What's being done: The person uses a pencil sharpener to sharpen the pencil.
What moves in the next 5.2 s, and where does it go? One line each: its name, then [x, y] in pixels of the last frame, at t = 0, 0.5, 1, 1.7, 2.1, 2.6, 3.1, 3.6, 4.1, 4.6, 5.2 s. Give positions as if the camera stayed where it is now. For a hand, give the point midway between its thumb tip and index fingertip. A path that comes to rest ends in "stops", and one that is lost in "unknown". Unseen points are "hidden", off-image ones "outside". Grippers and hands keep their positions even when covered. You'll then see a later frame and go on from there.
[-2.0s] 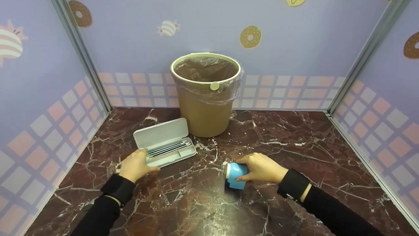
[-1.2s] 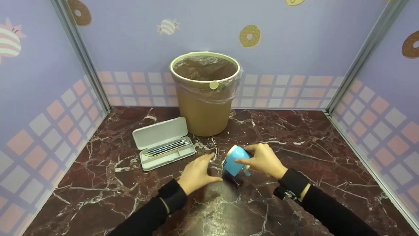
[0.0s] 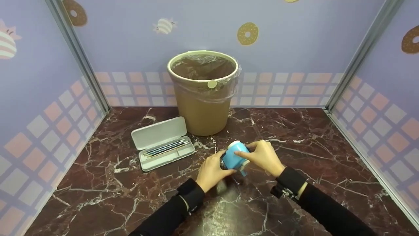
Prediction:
blue hand-crank pencil sharpener: [234, 156] [235, 157] [231, 163] [234, 177] [234, 181] [234, 179] [236, 175] stops
left hand: [229, 158] [228, 159] [223, 164] [226, 175] [225, 180] [224, 175] [229, 169] stops
right hand: [237, 149] [238, 152] [243, 151] [240, 166] [239, 171] [240, 170] [239, 170] [236, 172] [233, 170] [237, 175] [236, 176]

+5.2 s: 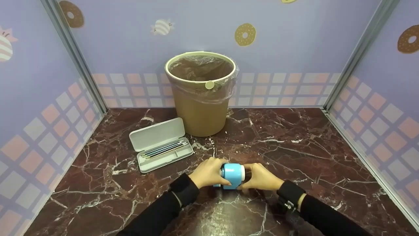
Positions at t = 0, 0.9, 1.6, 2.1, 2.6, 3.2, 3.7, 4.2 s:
translucent blue shavings drawer: hidden hidden hidden [244, 183] [252, 179] [258, 156] [252, 102] [237, 66]
right hand: [234, 177] [234, 177] [238, 176] [243, 175] [254, 177] [262, 154] [253, 104] [237, 67]

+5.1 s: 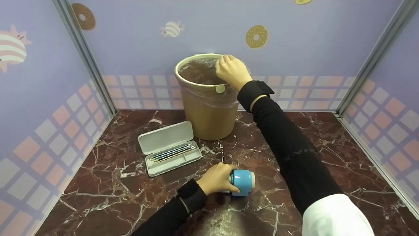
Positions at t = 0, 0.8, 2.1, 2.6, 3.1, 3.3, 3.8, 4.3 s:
translucent blue shavings drawer: hidden hidden hidden [234, 66] [238, 67] [243, 74] [258, 100] [265, 149]
right hand: [219, 59] [214, 68] [219, 62] [235, 64] [238, 68] [243, 74] [260, 102] [268, 149]

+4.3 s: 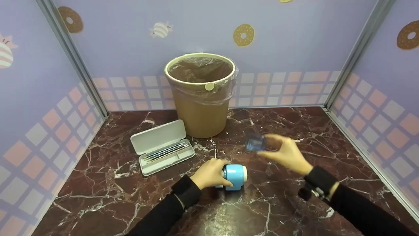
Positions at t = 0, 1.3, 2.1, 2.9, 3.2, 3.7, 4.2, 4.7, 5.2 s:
blue hand-crank pencil sharpener: [234, 176] [234, 177] [234, 176] [234, 177] [233, 176] [234, 177] [239, 172] [283, 160] [312, 156]
translucent blue shavings drawer: [255, 143] [250, 183] [247, 183] [243, 185] hidden hidden hidden hidden hidden
left hand: [229, 173] [229, 173] [230, 173] [229, 173] [230, 173] [230, 173] [230, 166] [208, 141] unknown
right hand: [258, 143] [252, 178] [247, 178] [237, 178] [236, 178] [235, 178] [242, 176] [284, 165] [310, 162]

